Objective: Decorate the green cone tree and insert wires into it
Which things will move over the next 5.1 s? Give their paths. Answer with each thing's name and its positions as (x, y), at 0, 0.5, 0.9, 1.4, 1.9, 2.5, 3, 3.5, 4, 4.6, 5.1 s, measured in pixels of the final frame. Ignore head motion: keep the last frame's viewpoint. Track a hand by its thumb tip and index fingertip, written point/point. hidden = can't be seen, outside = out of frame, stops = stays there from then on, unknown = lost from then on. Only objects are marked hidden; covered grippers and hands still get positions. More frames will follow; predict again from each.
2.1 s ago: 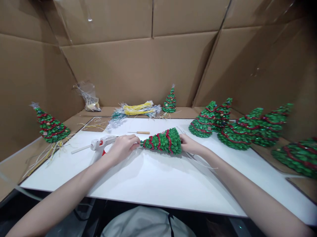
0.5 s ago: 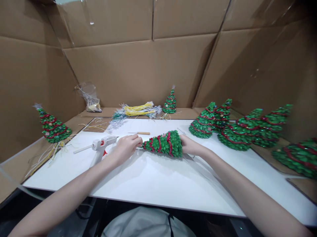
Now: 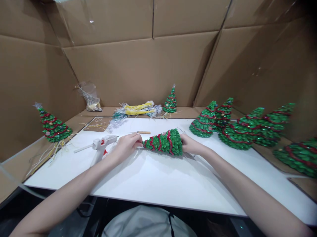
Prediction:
right hand: (174, 147)/(172, 149) (174, 144)/(171, 145) (172, 141)/(169, 141) (173, 140)/(172, 142) (173, 139)/(173, 142) (172, 139)/(168, 140) unknown

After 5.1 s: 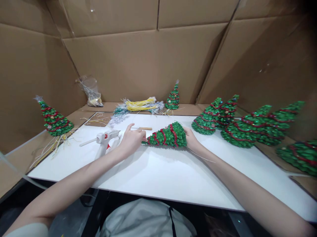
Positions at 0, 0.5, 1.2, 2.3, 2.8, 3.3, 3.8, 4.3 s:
left hand: (144, 136)/(143, 141) (149, 142)/(149, 141) (147, 141)/(147, 145) (148, 140)/(146, 143) (148, 144)/(147, 146) (151, 148)/(147, 147) (150, 147)/(148, 146) (152, 146)/(150, 145)
right hand: (174, 133)/(170, 132) (176, 135)/(172, 133) (175, 132)/(171, 128) (176, 133)/(175, 133) (175, 136)/(173, 133) (180, 136)/(174, 134) (189, 129)/(189, 136) (181, 136)/(178, 137)

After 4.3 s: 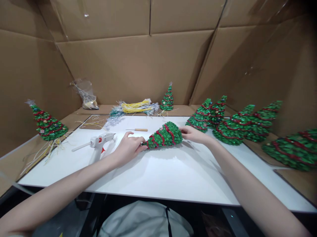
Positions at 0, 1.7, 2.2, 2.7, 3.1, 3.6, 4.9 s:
green cone tree with red garland: (166, 136) (166, 135) (166, 135) (166, 135) (167, 136) (167, 136) (172, 143)
left hand: (147, 146)/(145, 146) (144, 141)/(143, 143) (144, 142)/(143, 143) (144, 142)/(144, 143) (148, 151)/(146, 147) (149, 154)/(147, 146) (186, 148)/(187, 135)

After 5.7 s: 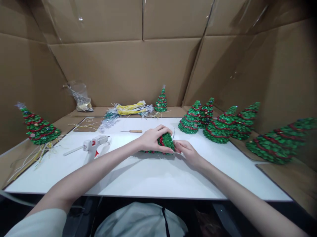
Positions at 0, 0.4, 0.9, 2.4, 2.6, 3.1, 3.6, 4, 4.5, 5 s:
left hand: (174, 153)/(174, 137) (173, 155)/(174, 139) (173, 154)/(174, 139) (135, 152)/(141, 141) (134, 156)/(141, 147) (137, 164)/(142, 153) (137, 161)/(142, 153) (139, 161)/(142, 153) (139, 156)/(140, 154) (140, 157)/(140, 154)
right hand: (176, 139)/(182, 150) (175, 144)/(181, 154) (174, 145)/(179, 155) (170, 131)/(171, 141) (170, 132)/(175, 142) (173, 135)/(179, 145) (173, 135)/(178, 146) (173, 134)/(180, 145) (175, 121)/(176, 134) (165, 124)/(167, 132)

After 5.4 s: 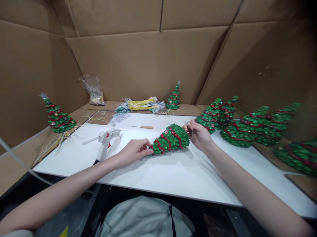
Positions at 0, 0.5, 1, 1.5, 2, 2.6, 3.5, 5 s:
left hand: (153, 151)/(151, 150) (154, 150)/(152, 151) (154, 150)/(152, 151) (153, 151)/(152, 150) (154, 151)/(152, 150) (155, 159)/(152, 150) (154, 151)/(151, 150) (150, 148)/(151, 146)
right hand: (190, 118)/(193, 130) (190, 119)/(193, 130) (190, 120)/(193, 130) (190, 119)/(192, 130) (190, 119)/(192, 130) (183, 118)/(186, 129) (179, 127)/(178, 131) (179, 122)/(178, 129)

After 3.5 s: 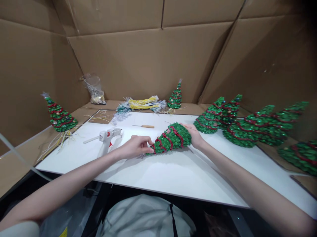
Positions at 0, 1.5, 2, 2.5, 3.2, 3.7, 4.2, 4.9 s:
left hand: (155, 151)/(152, 149) (151, 147)/(152, 146) (150, 146)/(151, 145) (148, 145)/(150, 143) (148, 143)/(151, 142) (149, 150)/(152, 145) (150, 141)/(152, 138) (155, 125)/(152, 125)
right hand: (180, 126)/(180, 130) (180, 121)/(180, 129) (180, 123)/(181, 131) (180, 123)/(184, 132) (181, 122)/(184, 132) (191, 116)/(194, 128) (192, 126)/(193, 130) (160, 139)/(164, 137)

